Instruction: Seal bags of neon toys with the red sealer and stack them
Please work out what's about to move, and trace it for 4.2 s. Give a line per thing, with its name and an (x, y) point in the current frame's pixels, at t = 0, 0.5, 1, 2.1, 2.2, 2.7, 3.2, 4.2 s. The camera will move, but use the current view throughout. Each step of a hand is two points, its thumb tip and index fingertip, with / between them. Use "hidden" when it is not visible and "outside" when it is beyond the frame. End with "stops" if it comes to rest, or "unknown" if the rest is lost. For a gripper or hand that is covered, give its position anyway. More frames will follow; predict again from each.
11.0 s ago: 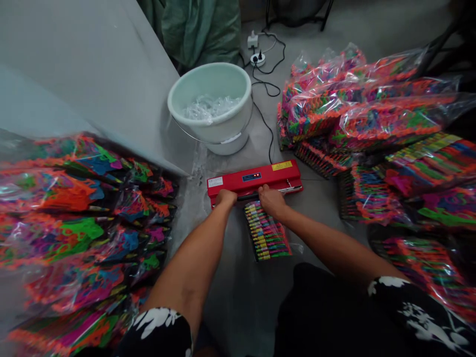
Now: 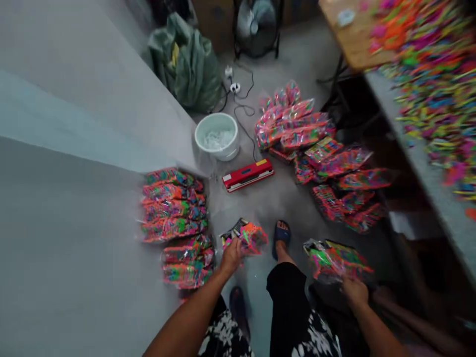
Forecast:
clear bag of neon toys: (252, 237) (264, 217) (257, 213) (253, 201) (254, 201) (257, 201) (259, 199) (256, 197)
clear bag of neon toys: (234, 237) (252, 229) (248, 230) stops
left hand: (239, 240)/(242, 244) (254, 216)/(255, 220) (243, 205)/(242, 210) (250, 209)/(250, 198) (246, 209)/(245, 201) (251, 197)/(252, 194) (243, 187)/(246, 189) (237, 187)/(239, 187)

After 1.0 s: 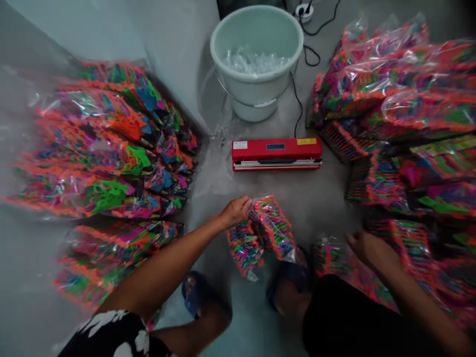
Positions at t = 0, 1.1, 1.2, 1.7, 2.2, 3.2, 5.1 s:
clear bag of neon toys: (274, 227) (282, 205) (283, 204) (286, 205) (285, 203) (276, 195) (277, 190)
left hand: (252, 202)/(248, 210) (271, 219)/(277, 197) (260, 215)/(264, 197) (278, 194)/(280, 188) (265, 170)/(266, 176) (250, 166)/(253, 167) (256, 165)/(254, 167)

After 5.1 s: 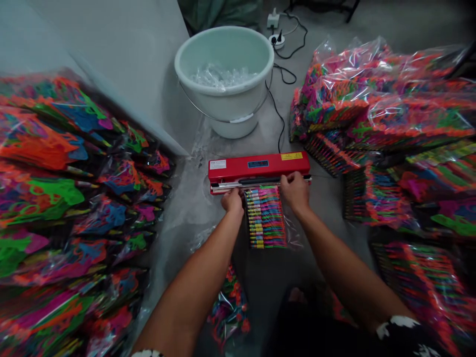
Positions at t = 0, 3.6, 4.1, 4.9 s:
clear bag of neon toys: (266, 216) outside outside outside
clear bag of neon toys: (229, 305) (229, 305) (229, 305) (212, 295)
left hand: (239, 187)/(237, 189) outside unknown

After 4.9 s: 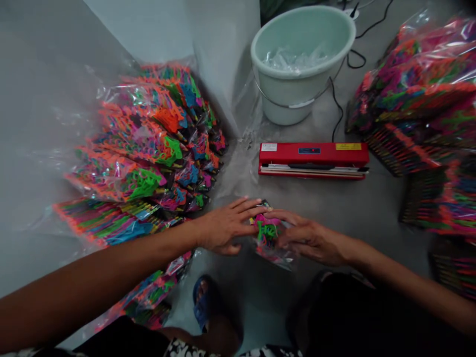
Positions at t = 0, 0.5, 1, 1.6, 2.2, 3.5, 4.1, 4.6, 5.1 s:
clear bag of neon toys: (272, 236) (299, 227) (336, 219) (336, 219) (333, 211) (308, 201) (309, 198) stops
left hand: (239, 247)/(267, 231) (272, 221)/(267, 218) (293, 231)/(315, 200) (290, 218)/(294, 209) (286, 212)/(280, 213) (283, 167)/(281, 170) (287, 171)/(284, 174) (285, 167)/(285, 169) (284, 169)/(283, 169)
right hand: (286, 251)/(276, 253) (350, 241)/(344, 241) (379, 240)/(376, 242) (392, 248)/(389, 251) (374, 249)/(371, 198) (333, 167)/(337, 173) (328, 170)/(330, 178) (336, 169)/(334, 174) (317, 165)/(316, 168)

